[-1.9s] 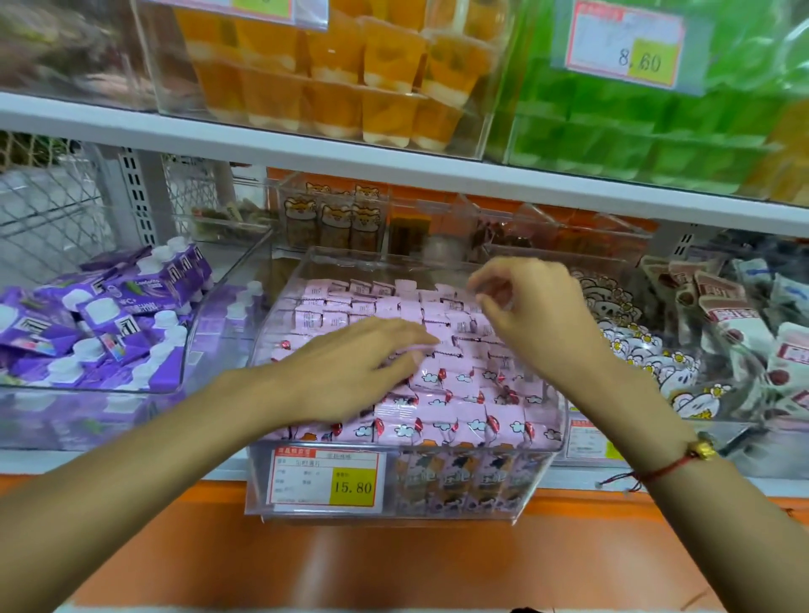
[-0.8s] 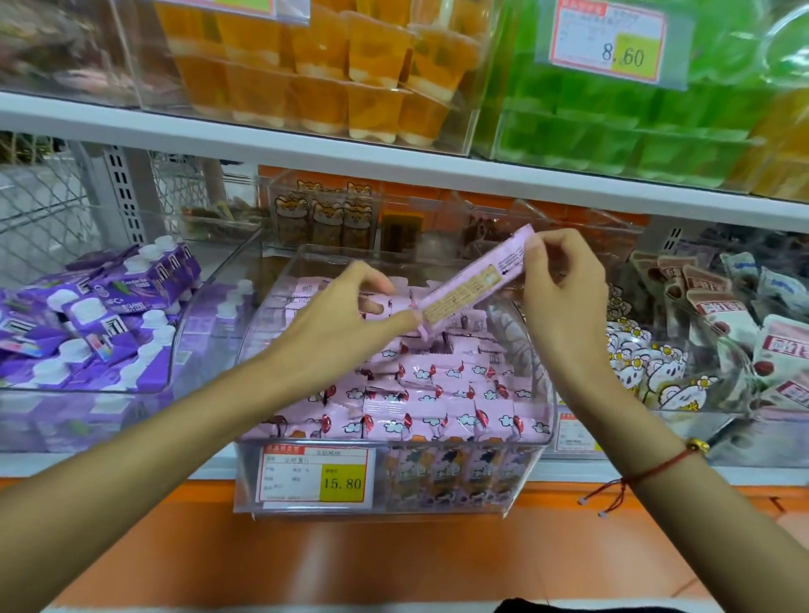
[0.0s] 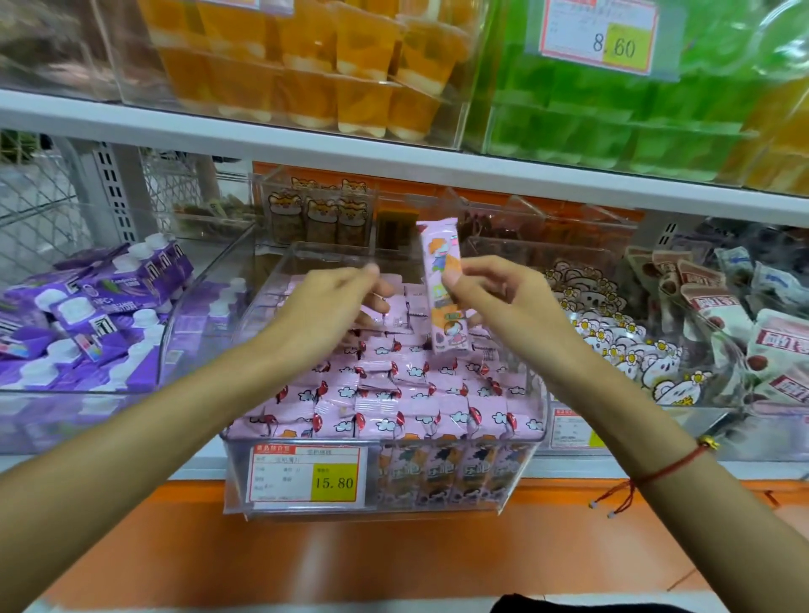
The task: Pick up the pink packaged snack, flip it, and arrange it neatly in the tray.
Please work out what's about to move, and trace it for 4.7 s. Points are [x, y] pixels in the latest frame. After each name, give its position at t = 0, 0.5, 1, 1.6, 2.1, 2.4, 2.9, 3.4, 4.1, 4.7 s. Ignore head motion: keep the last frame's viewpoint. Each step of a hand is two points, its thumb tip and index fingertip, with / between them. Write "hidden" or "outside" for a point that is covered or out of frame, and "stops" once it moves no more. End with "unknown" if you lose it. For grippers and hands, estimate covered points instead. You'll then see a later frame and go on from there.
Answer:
pink snack packet: [444, 286] [444, 282] [415, 346] hidden hidden hidden hidden hidden hidden hidden
pink snack packet: hidden hidden hidden hidden hidden [460, 340] [501, 281] [457, 293] [496, 271] [469, 314]
left hand: [376, 264]/[397, 298] [398, 346]/[405, 327] [398, 338]/[406, 335] [414, 338]/[431, 329] [441, 355]/[461, 341] [443, 362]/[464, 356] [445, 349]/[446, 313] [438, 266]/[426, 289] [431, 357]/[444, 342] [432, 357]/[435, 356]
right hand: [442, 278]/[440, 270] [442, 289]/[456, 221] [425, 338]/[414, 336] [454, 316]/[430, 314] [444, 331]/[440, 329] [455, 314]/[456, 313] [561, 235]/[556, 239] [527, 249]/[519, 249] [488, 275]/[517, 246] [450, 328]/[479, 288]

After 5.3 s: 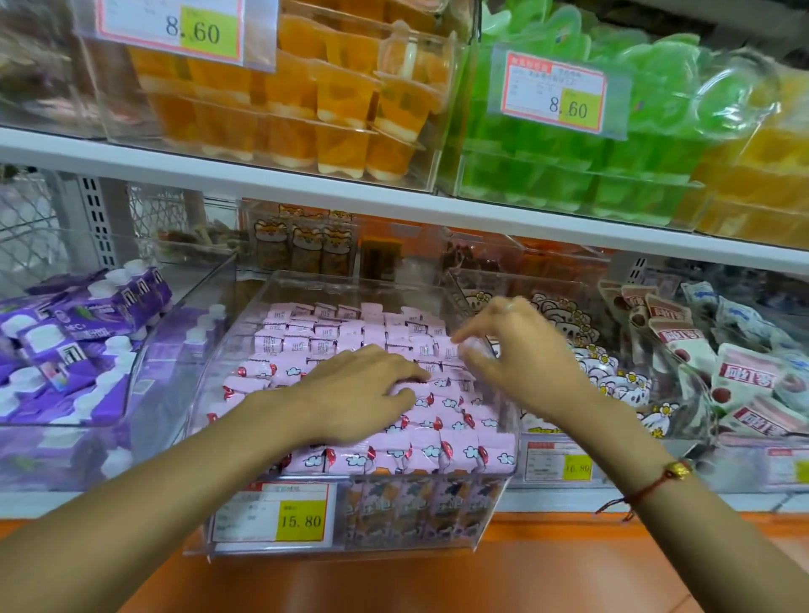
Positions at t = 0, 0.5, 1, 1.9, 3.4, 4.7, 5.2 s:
pink snack packet: hidden [452, 374] [482, 327] [425, 322] hidden hidden hidden
left hand: [416, 383]/[435, 365] [418, 373]/[448, 368] [422, 389]/[451, 391] [393, 259]/[411, 312] [446, 368]/[463, 346] [234, 361]/[237, 337] [227, 339]/[240, 319]
right hand: [456, 340]/[447, 335] [450, 371]/[449, 357] [519, 276]/[512, 282] [422, 339]/[423, 295] [500, 339]/[485, 328] [267, 374]/[257, 394] [262, 359]/[258, 348]

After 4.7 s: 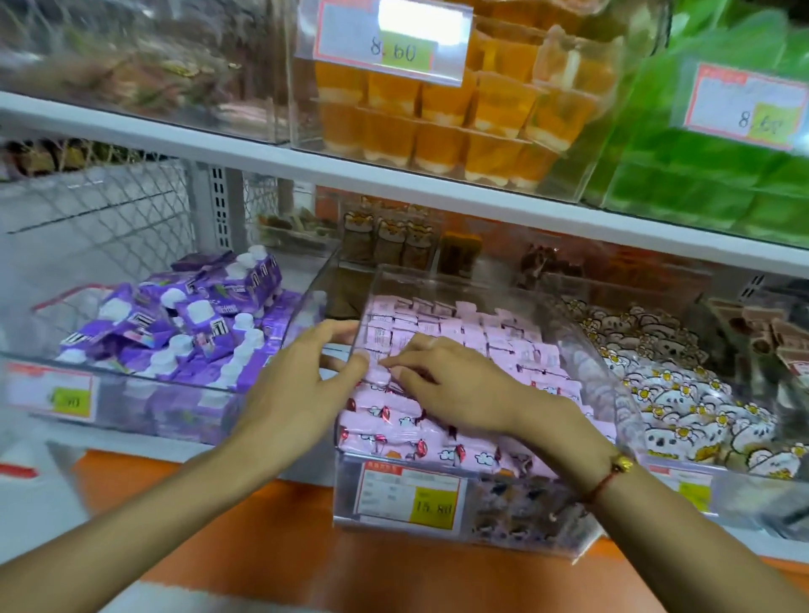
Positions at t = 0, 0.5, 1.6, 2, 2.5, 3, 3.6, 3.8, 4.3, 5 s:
pink snack packet: hidden [383, 329] [461, 302] hidden [443, 281] [367, 349] [374, 339] stops
pink snack packet: hidden hidden hidden hidden hidden hidden hidden hidden [411, 339] [419, 308]
left hand: [366, 351]/[372, 329] [362, 330]/[370, 312] [393, 356]/[418, 288] [389, 301]/[387, 338] [363, 340]/[359, 313] [359, 344]/[368, 322] stops
right hand: [389, 365]/[375, 381] [375, 349]/[369, 338] [462, 281]/[447, 287] [412, 305]/[407, 261] [426, 287]/[460, 258] [375, 338]/[380, 347] [401, 354]/[399, 344] [402, 353]/[399, 354] [415, 321]/[410, 332] [438, 266]/[427, 269]

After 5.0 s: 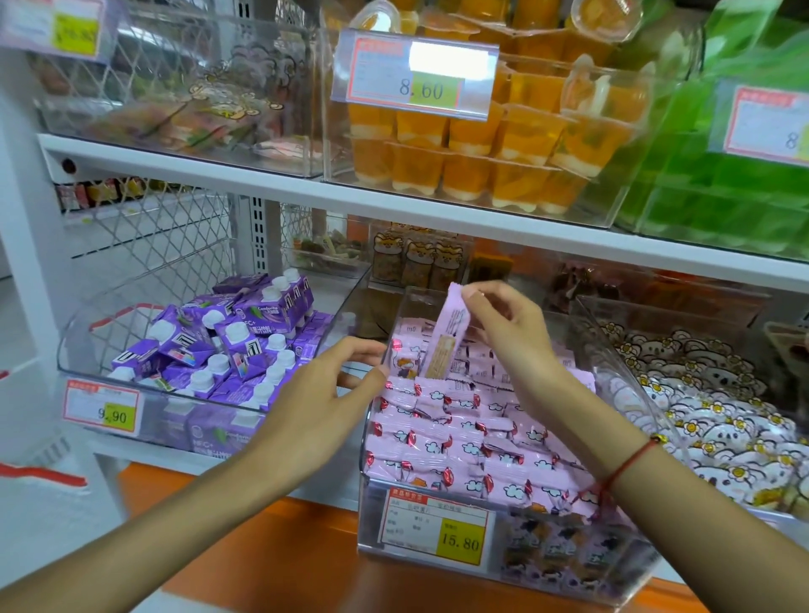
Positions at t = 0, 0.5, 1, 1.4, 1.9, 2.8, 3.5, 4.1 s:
pink snack packet: [446, 332] [451, 342] [428, 351] [405, 299] [407, 345] [426, 367] hidden hidden
pink snack packet: hidden hidden hidden hidden hidden [455, 372] [461, 367] [472, 329]
left hand: [386, 365]/[396, 349] [451, 397]/[453, 312] [369, 283]/[420, 347] [394, 300]/[393, 261] [407, 347]/[422, 306] [450, 362]/[457, 363] [475, 340]/[474, 346] [420, 287]/[431, 289]
right hand: [466, 291]/[454, 294] [508, 304]/[487, 308] [432, 357]/[423, 321] [463, 341]/[465, 320] [463, 388]/[448, 377] [491, 393]/[473, 371] [487, 402]/[474, 385] [470, 362]/[485, 306]

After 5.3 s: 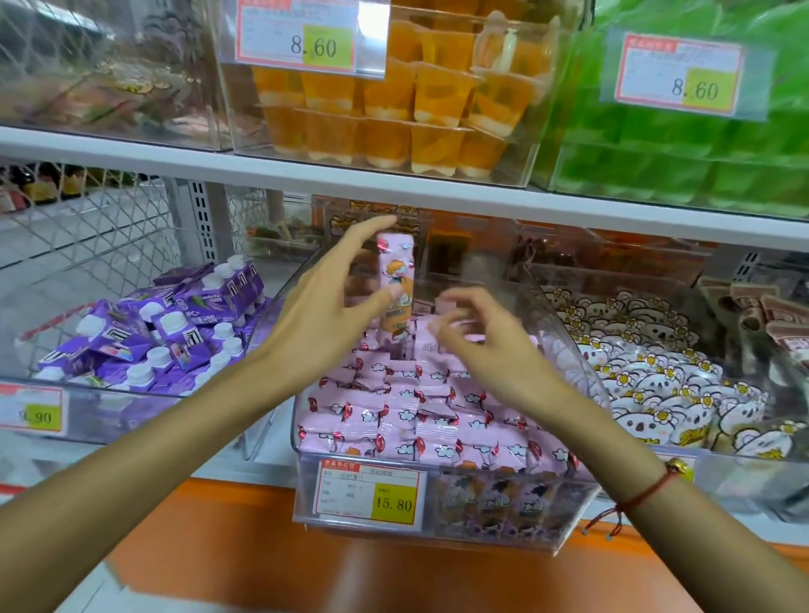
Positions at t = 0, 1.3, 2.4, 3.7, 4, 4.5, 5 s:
pink snack packet: [396, 283] [398, 354] hidden hidden hidden hidden hidden
pink snack packet: hidden [427, 344] [428, 328] [449, 298] [469, 314] [483, 315] [451, 317]
left hand: [406, 285]/[406, 217] [386, 334]/[403, 337] [431, 284]/[433, 290] [437, 260]/[432, 288] [445, 290]/[443, 297] [412, 351]/[406, 346] [411, 328]/[418, 323]
right hand: [428, 321]/[436, 291] [474, 333]/[454, 320] [442, 375]/[432, 362] [466, 297]/[460, 285] [466, 318]/[468, 297] [476, 311]/[508, 287] [442, 324]/[461, 282]

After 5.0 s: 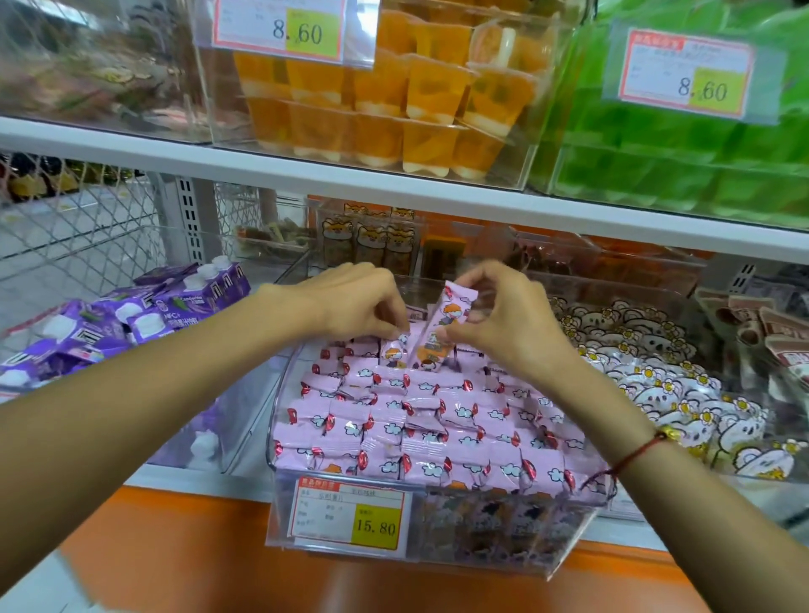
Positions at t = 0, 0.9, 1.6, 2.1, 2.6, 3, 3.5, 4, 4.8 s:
pink snack packet: [442, 325] [440, 381] hidden hidden hidden hidden hidden hidden hidden
pink snack packet: hidden hidden [455, 373] [456, 330] [464, 325] [455, 323] [428, 322] [482, 306] [440, 359]
left hand: [401, 335]/[408, 331] [431, 381]/[430, 370] [436, 384]/[457, 366] [433, 388]/[450, 375] [437, 360]/[458, 301] [416, 310]/[424, 320] [428, 310]/[416, 291] [420, 365]/[436, 347] [415, 350]/[433, 335]
right hand: [433, 333]/[454, 289] [461, 378]/[451, 391] [442, 361]/[444, 366] [477, 281]/[472, 289] [520, 303]/[504, 310] [463, 304]/[471, 281] [450, 326]/[466, 267] [477, 306]/[521, 268] [454, 357]/[425, 348]

